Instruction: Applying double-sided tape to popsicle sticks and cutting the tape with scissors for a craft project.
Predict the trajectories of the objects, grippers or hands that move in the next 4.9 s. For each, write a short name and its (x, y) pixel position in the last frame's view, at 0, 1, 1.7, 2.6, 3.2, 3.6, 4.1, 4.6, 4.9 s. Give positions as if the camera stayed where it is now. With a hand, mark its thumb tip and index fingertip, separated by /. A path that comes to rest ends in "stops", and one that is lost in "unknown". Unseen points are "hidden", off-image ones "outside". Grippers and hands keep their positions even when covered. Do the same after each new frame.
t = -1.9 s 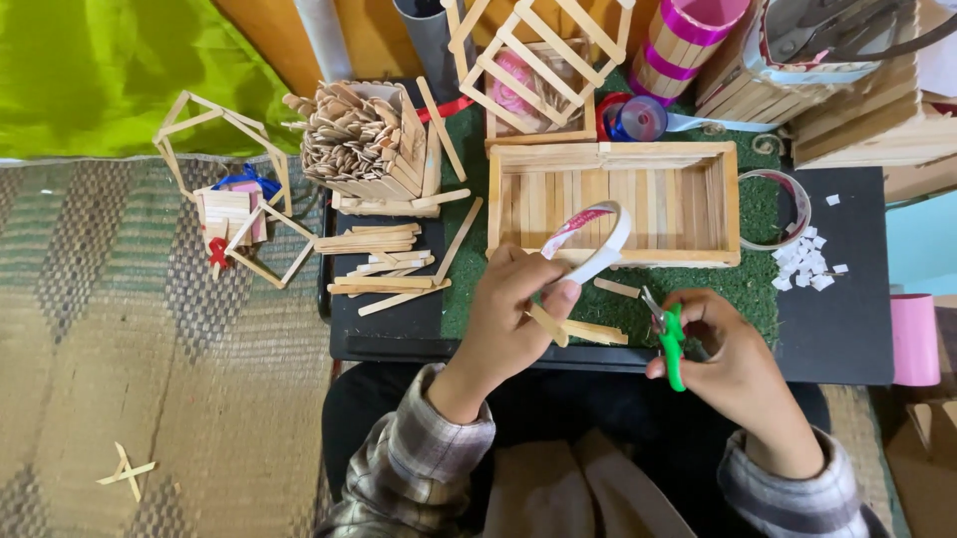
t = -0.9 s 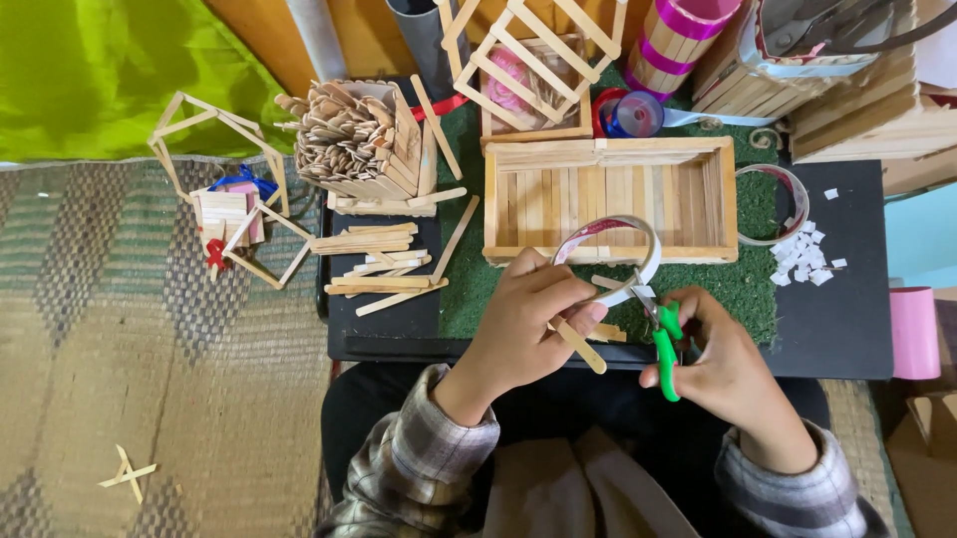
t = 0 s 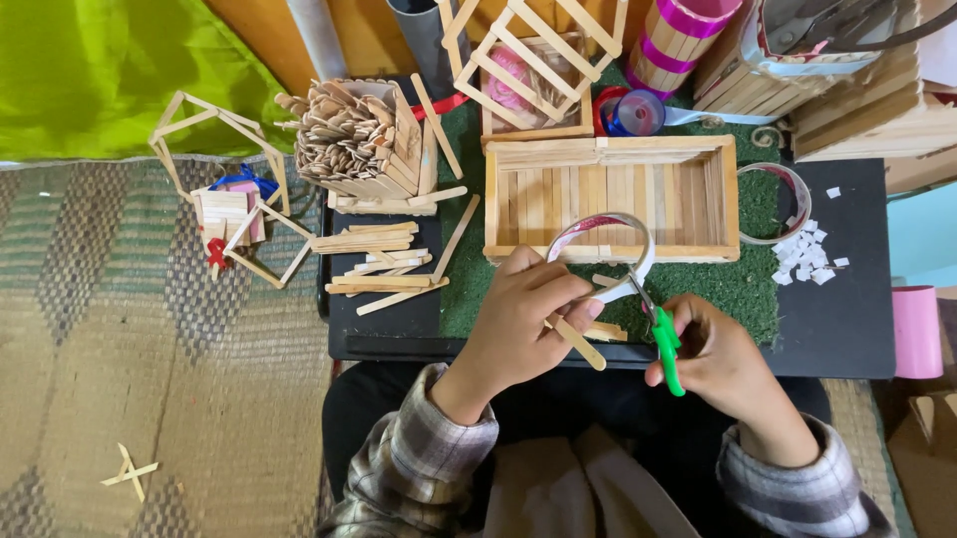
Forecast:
white double-sided tape roll: (601, 256) (563, 233) stops
small green-handled scissors: (661, 329) (669, 303) (638, 319) (659, 310) stops
wooden popsicle stick: (574, 339) (568, 290) (594, 345) (520, 275) (545, 293) (538, 285) (562, 254) (609, 233) (613, 220)
left hand: (599, 302)/(581, 311) (543, 274)/(575, 233) (557, 292)/(592, 295) (560, 263)/(585, 243) (590, 286)/(625, 279) (578, 276)/(610, 254) (591, 283)/(617, 264) (601, 247)/(620, 215) (553, 232)/(545, 178)
right hand: (638, 374)/(684, 342) (682, 335)/(702, 317) (653, 350)/(677, 327) (668, 358)/(701, 291) (661, 294)/(662, 272) (626, 259)/(624, 254) (659, 241)/(657, 239) (652, 205)/(697, 160) (698, 203)/(738, 179)

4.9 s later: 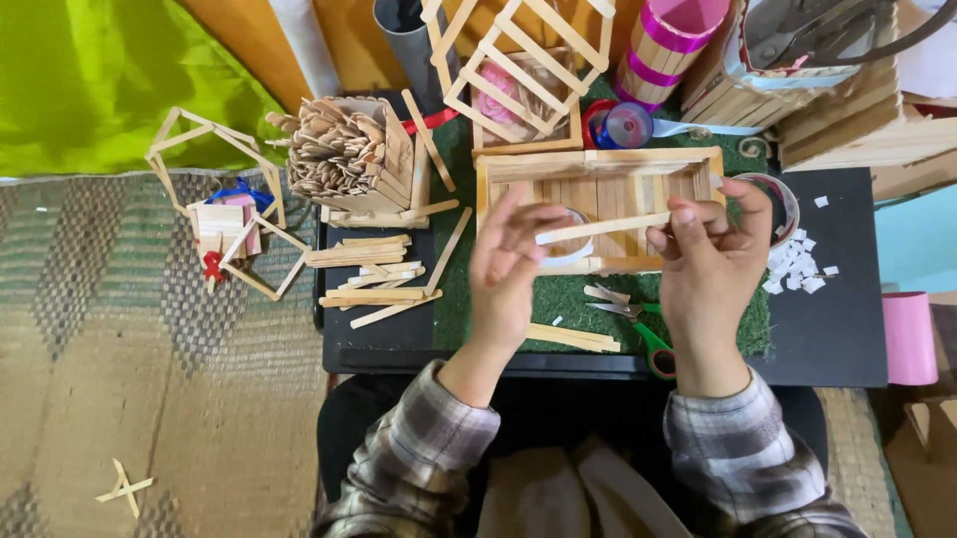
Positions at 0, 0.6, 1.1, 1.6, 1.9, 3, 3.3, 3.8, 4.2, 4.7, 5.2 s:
wooden popsicle stick: (603, 229) (549, 249) (557, 261) (561, 275) (561, 276) (557, 265) (593, 295) (575, 308) (598, 288) (606, 291) (608, 292)
left hand: (541, 242)/(533, 189) (552, 243)/(578, 240) (569, 253)/(594, 244) (574, 263)/(599, 253) (576, 267)/(600, 255) (561, 263)/(586, 256) (606, 322)/(529, 190) (590, 292)/(604, 278) (603, 295)/(608, 283) (603, 299)/(609, 301) (602, 297)/(608, 304)
right hand: (685, 211)/(724, 188) (634, 232)/(628, 236) (629, 235)/(626, 239) (628, 236)/(633, 235) (628, 238)/(634, 237) (627, 244)/(622, 230) (658, 247)/(655, 250) (625, 277)/(618, 276) (620, 283)/(618, 274) (620, 289)/(620, 281) (623, 291)/(620, 284)

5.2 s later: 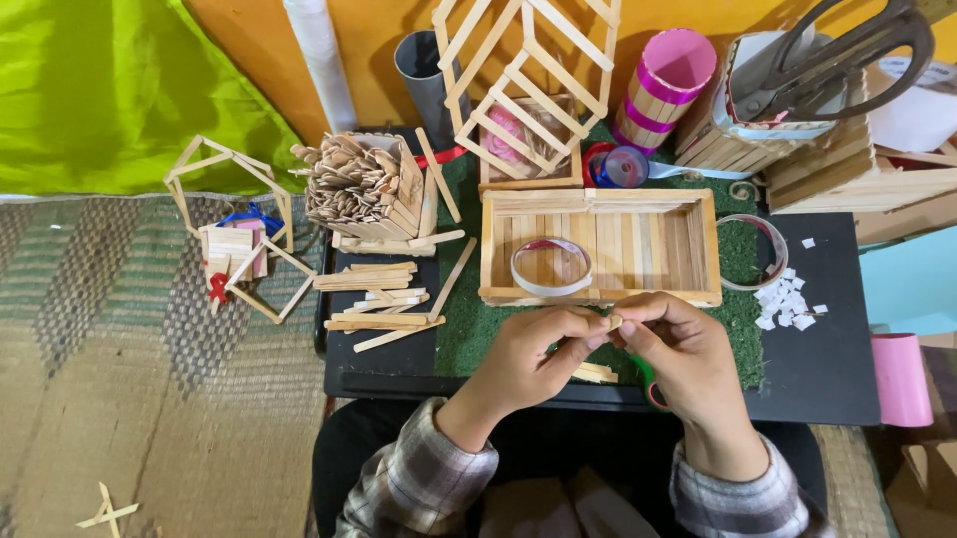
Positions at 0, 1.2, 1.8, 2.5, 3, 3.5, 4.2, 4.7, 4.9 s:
wooden popsicle stick: (606, 326) (615, 328) (614, 328) (616, 326) (573, 332) (574, 307) (553, 290) (556, 312) (551, 300)
left hand: (600, 330)/(605, 337) (608, 332)/(624, 334) (608, 333)/(620, 331) (607, 331)/(622, 333) (574, 317)/(575, 306) (552, 294)/(536, 261) (560, 290)/(563, 283) (575, 315)/(580, 311) (565, 304)/(572, 288)
right hand: (620, 325)/(618, 319) (626, 330)/(629, 335) (629, 329)/(619, 325) (631, 325)/(628, 326) (684, 294)/(676, 293) (796, 255)/(809, 243) (611, 305)/(606, 289) (630, 310)/(622, 306) (627, 304)/(620, 299)

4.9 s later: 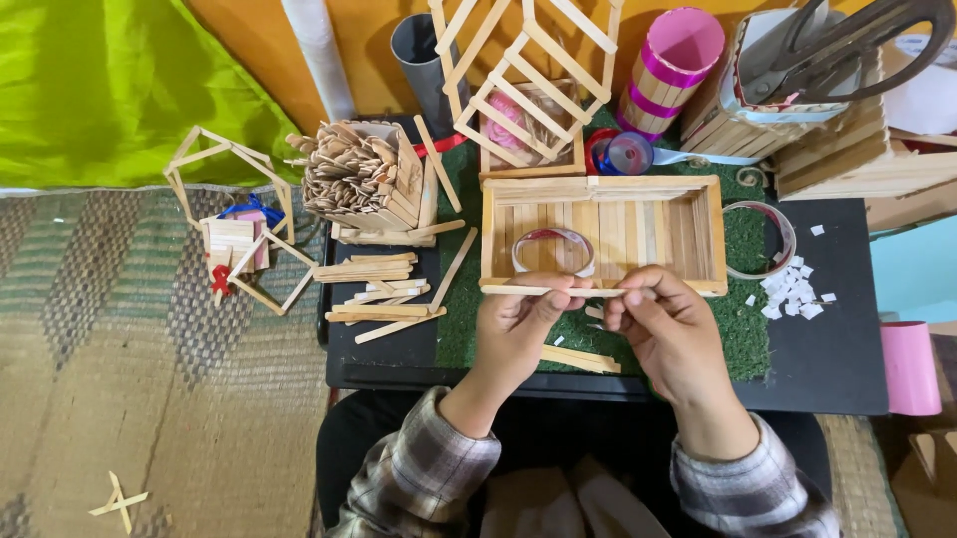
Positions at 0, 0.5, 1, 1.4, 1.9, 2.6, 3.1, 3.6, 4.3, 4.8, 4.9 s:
wooden popsicle stick: (553, 291) (574, 346) (591, 332) (625, 313) stops
left hand: (568, 296)/(574, 280) (587, 303)/(612, 299) (601, 316)/(609, 287) (610, 320)/(628, 300) (588, 307)/(633, 300) (587, 305)/(635, 301) (591, 308)/(634, 303) (594, 309)/(638, 304) (594, 305)/(638, 300) (606, 311)/(638, 293) (608, 314)/(634, 292)
right hand: (631, 295)/(624, 290) (642, 311)/(635, 308) (636, 300)/(631, 281) (638, 316)/(636, 309) (638, 321)/(638, 310) (640, 323)/(638, 312) (642, 319)/(639, 310) (642, 315)/(638, 306) (645, 311)/(641, 311) (651, 315)/(650, 320) (647, 312)/(646, 317)

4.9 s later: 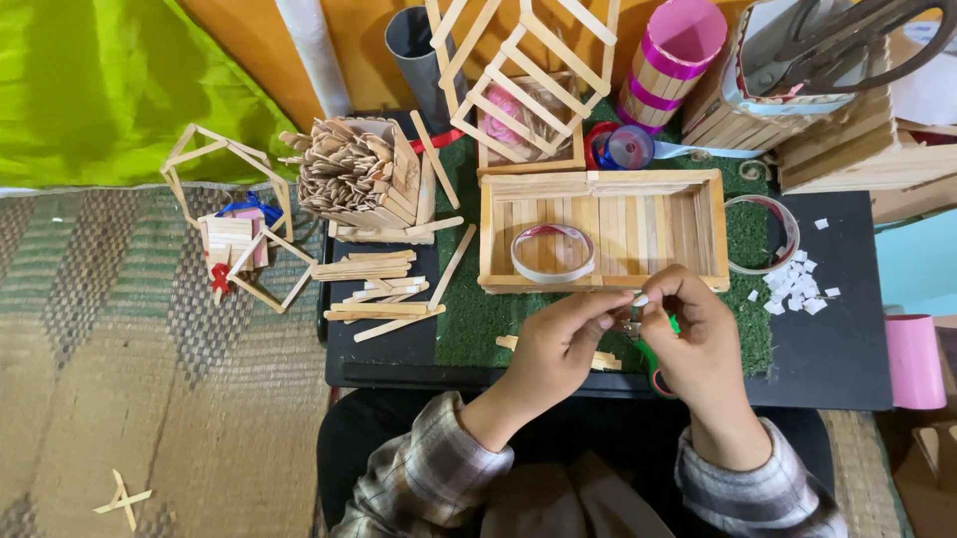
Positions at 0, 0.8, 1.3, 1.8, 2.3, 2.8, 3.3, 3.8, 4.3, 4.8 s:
white double-sided tape roll: (552, 254) (552, 254) (552, 254) (562, 240) (696, 182) (686, 186) (669, 192) (663, 196) (661, 197) (658, 203)
wooden popsicle stick: (625, 303) (615, 338) (645, 349) (484, 254) (485, 229) stops
left hand: (607, 310)/(633, 287) (621, 323)/(633, 318) (641, 359)/(651, 345) (482, 235)/(481, 220) (485, 208)/(482, 188) (486, 210)/(483, 189) (486, 207)/(486, 190) (488, 207)/(486, 190) (488, 217)/(480, 199) (489, 218)/(484, 205)
right hand: (647, 307)/(645, 312) (776, 263)/(763, 263) (765, 233)/(761, 218) (583, 275)/(578, 267) (704, 234)/(710, 225) (697, 236)/(702, 227) (683, 242)/(687, 230) (674, 244)/(678, 232) (672, 249)/(676, 234) (669, 250)/(672, 235)

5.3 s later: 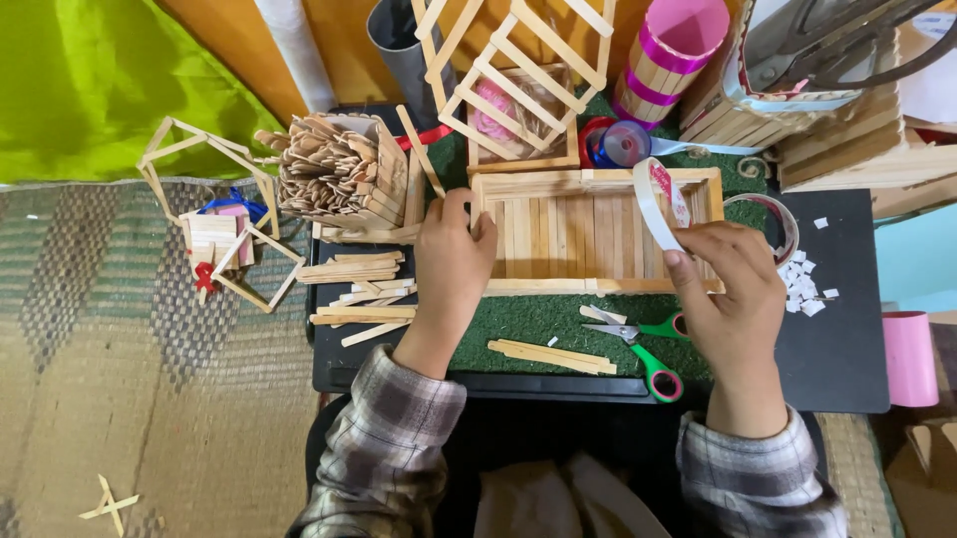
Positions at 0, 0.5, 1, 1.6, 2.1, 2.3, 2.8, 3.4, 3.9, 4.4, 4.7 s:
white double-sided tape roll: (662, 205) (664, 202) (659, 202) (579, 247) (598, 240) (600, 245) (576, 251) (552, 227) (540, 224) (541, 231) (530, 229)
small green-handled scissors: (644, 342) (644, 342) (644, 342) (644, 342) (644, 342) (644, 342) (644, 342) (644, 342) (645, 351) (679, 324) (639, 294)
left hand: (480, 215)/(473, 200) (505, 210)/(478, 174) (543, 231)/(506, 175) (576, 274)/(605, 243) (564, 276)/(576, 226) (580, 289)/(604, 250) (580, 297)/(605, 263) (548, 260)/(555, 252) (535, 252)/(551, 244) (522, 252)/(545, 257) (518, 251)/(540, 258)
right hand: (671, 251)/(673, 238) (690, 245)/(688, 230) (684, 245)/(683, 231) (614, 258)/(607, 256) (676, 247)/(677, 209) (646, 269)/(646, 231) (642, 275)/(641, 267) (685, 333)/(686, 299) (667, 382)/(679, 357) (662, 357)/(663, 334) (607, 344)/(638, 312)

